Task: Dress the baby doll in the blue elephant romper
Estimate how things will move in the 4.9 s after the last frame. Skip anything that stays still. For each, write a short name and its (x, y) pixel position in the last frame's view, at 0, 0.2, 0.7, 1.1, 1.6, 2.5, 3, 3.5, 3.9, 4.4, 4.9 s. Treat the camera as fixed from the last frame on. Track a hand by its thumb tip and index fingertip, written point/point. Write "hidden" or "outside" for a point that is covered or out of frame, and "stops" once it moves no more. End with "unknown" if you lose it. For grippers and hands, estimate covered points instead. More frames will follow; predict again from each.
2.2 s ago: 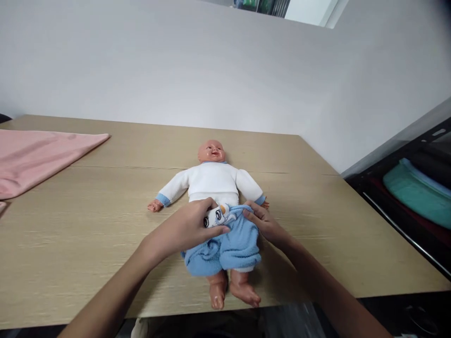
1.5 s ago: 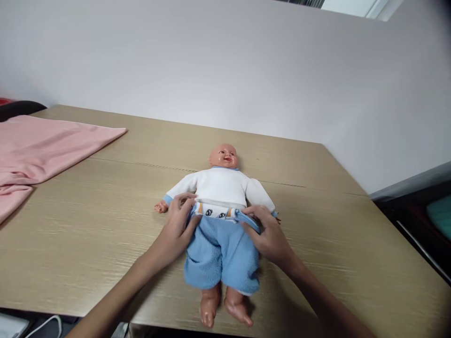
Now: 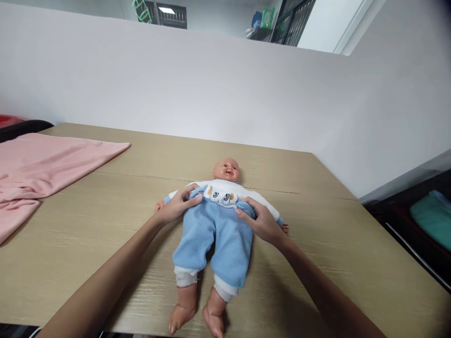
left hand: (204, 197)/(203, 197) (202, 192)/(200, 199) (194, 191)/(194, 192) (190, 194)/(193, 194) (188, 202)/(191, 201) (191, 181)/(191, 186) (205, 177)/(202, 182) (202, 178)/(201, 181) (202, 182)/(202, 182) (246, 203)/(245, 197) (253, 207)/(254, 204)
right hand: (237, 209)/(237, 209) (239, 199)/(241, 200) (206, 178)/(203, 177) (189, 192)/(178, 190) (198, 180)/(187, 176) (204, 180)/(207, 185) (207, 183)/(210, 183) (222, 184)/(221, 189) (239, 194)/(240, 194) (273, 228)/(270, 217) (253, 196)/(263, 192)

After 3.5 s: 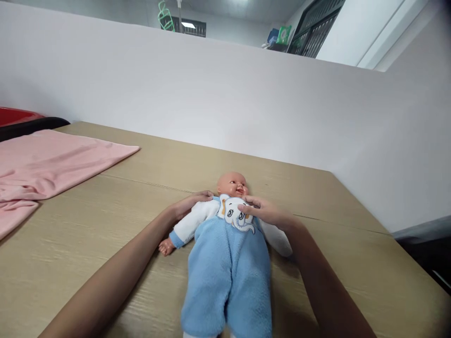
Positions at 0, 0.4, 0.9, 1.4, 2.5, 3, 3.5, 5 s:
left hand: (213, 194)/(211, 197) (212, 199)/(211, 198) (262, 229)/(261, 222) (274, 239)/(274, 235) (260, 215)/(265, 212) (255, 208)/(259, 208) (249, 203)/(254, 203) (253, 198)/(252, 198)
right hand: (237, 207)/(234, 209) (256, 219)/(255, 218) (292, 264)/(289, 248) (272, 223)/(283, 218) (273, 223)/(274, 225) unknown

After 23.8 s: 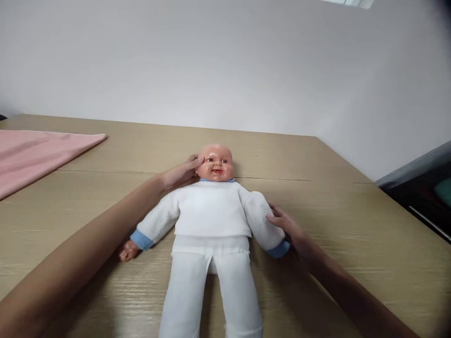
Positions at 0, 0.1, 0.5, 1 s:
baby doll in white top: (214, 225) (212, 220) (211, 198) (210, 198)
right hand: (265, 212)/(255, 201) (265, 210)/(257, 199) (256, 219)/(256, 207) (256, 220)/(255, 214)

